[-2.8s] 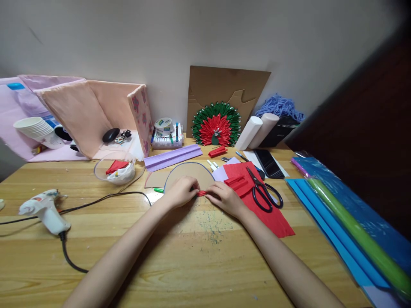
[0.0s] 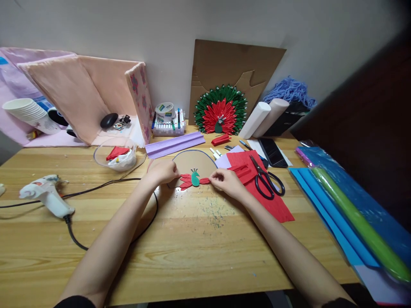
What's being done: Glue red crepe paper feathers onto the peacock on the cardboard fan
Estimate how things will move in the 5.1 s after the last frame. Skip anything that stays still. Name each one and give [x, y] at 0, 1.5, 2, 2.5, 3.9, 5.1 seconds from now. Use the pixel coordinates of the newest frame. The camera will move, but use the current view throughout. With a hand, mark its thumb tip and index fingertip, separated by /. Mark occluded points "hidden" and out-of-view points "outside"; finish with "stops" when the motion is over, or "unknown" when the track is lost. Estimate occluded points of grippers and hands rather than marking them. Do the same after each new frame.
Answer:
left hand: [179, 175]/[173, 179] [180, 175]/[175, 178] [179, 172]/[172, 178] [188, 177]/[175, 183] [193, 172]/[179, 173] [180, 159]/[174, 164]
right hand: [210, 179]/[211, 181] [209, 179]/[209, 182] [209, 180]/[209, 182] [209, 179]/[210, 181] [209, 184]/[203, 182] [219, 174]/[215, 177]

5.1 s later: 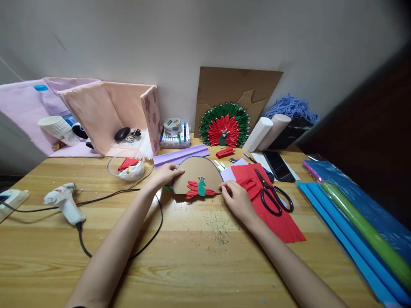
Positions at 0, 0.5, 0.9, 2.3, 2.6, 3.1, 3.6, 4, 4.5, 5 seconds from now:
cardboard fan with green peacock: [198, 175] [204, 158] [203, 154] [167, 128] [186, 136] [168, 127] [91, 117] [69, 111] [76, 115] [155, 123]
red crepe paper feather: [210, 192] hidden hidden [190, 137] [206, 151] [190, 141] [125, 126] [107, 118] [110, 123] [178, 143]
left hand: [186, 171]/[180, 176] [187, 156]/[183, 162] [187, 154]/[183, 160] [144, 135]/[144, 140] [162, 141]/[161, 147] [137, 133]/[137, 137] [38, 127]/[46, 132] [5, 126]/[18, 135] [22, 127]/[35, 133] [121, 127]/[121, 135]
right hand: [223, 188]/[219, 190] [202, 179]/[206, 178] [202, 172]/[203, 174] [212, 187]/[210, 176] [196, 169]/[192, 167] [219, 161]/[217, 163] [203, 176]/[205, 176] [119, 154]/[119, 158] [125, 159]/[125, 159] [195, 140]/[196, 137]

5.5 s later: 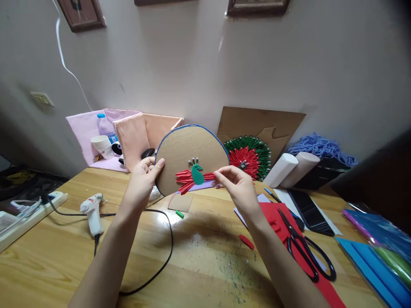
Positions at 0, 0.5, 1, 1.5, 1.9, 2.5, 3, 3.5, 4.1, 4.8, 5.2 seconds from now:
cardboard fan with green peacock: [191, 157] [194, 158] [195, 158] [188, 156] [207, 190] [211, 209] [211, 209] [211, 209] [211, 209] [211, 209] [214, 208]
red crepe paper feather: [209, 177] [210, 176] [211, 176] [207, 172] [219, 212] [221, 228] stops
left hand: [169, 160]/[164, 165] [171, 159]/[167, 162] [172, 159]/[168, 163] [167, 158]/[163, 162] [194, 183]/[189, 187] [231, 206]/[233, 206] [213, 188]/[218, 187] [158, 162]/[162, 162] [149, 176]/[145, 177] [236, 228]/[236, 231] [201, 203]/[198, 197]
right hand: [216, 173]/[217, 175] [217, 173]/[218, 174] [216, 174]/[217, 174] [229, 166]/[226, 169] [278, 149]/[257, 162] [240, 166]/[228, 179] [227, 174]/[214, 185] [227, 175]/[218, 184] [224, 178]/[217, 186] [260, 232]/[260, 238] [249, 238]/[244, 236]

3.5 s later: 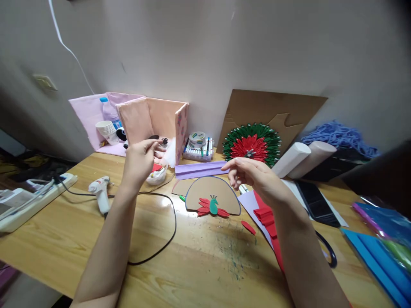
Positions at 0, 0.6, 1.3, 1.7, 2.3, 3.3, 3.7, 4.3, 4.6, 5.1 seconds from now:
cardboard fan with green peacock: [213, 195] [213, 195] [213, 195] [217, 194] [214, 194] [215, 186] [218, 188] [220, 188] [220, 189] [221, 191]
red crepe paper feather: [223, 213] [223, 213] [224, 212] [224, 212] [225, 212] [229, 206] [232, 205] [233, 208] [233, 209] [234, 212]
red crepe paper feather: [248, 228] [248, 228] [248, 228] [248, 222] [228, 204] [229, 202] [233, 203] [233, 204] stops
left hand: [161, 146]/[166, 147] [153, 161]/[149, 162] [238, 213]/[239, 216] [205, 189]/[202, 183] [197, 195]/[191, 188] [197, 190]/[193, 190] [201, 193]/[196, 192] [202, 193]/[196, 192] stops
right hand: [234, 160]/[223, 170] [231, 163]/[222, 171] [262, 219]/[262, 224] [251, 223]/[246, 221] [230, 202]/[231, 201] [235, 205]/[234, 203] [237, 201]/[237, 203] [237, 203]/[235, 203] stops

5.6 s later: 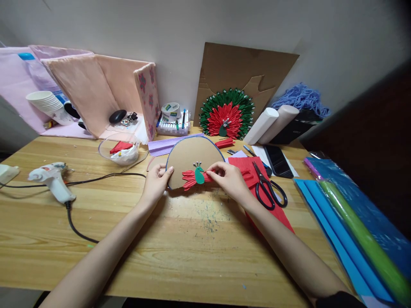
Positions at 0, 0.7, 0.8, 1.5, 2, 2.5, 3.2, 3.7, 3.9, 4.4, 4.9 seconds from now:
cardboard fan with green peacock: [195, 162] [194, 160] [194, 160] [194, 162] [187, 157] [190, 158] [191, 160] [188, 159] [190, 162] stops
red crepe paper feather: [208, 180] [209, 178] [208, 178] [210, 179] [202, 170] [205, 172] [205, 173] [205, 170] [206, 174] [205, 176] [204, 177]
red crepe paper feather: [206, 175] [207, 173] [208, 172] [209, 173] [227, 173] [206, 170] [207, 171] [224, 178] [224, 178] [223, 178] [204, 175]
left hand: [176, 167]/[172, 167] [176, 167]/[172, 167] [175, 167]/[171, 167] [176, 168]/[172, 168] [168, 165]/[165, 165] [170, 165]/[167, 166] stops
right hand: [209, 172]/[208, 174] [212, 168]/[211, 171] [214, 166]/[212, 169] [214, 169]/[213, 169] [230, 163]/[229, 164] [209, 170]/[209, 170] [210, 171]/[209, 172] [226, 156]/[223, 160] [232, 153]/[231, 159] [219, 171]/[221, 180] [206, 174]/[208, 179]

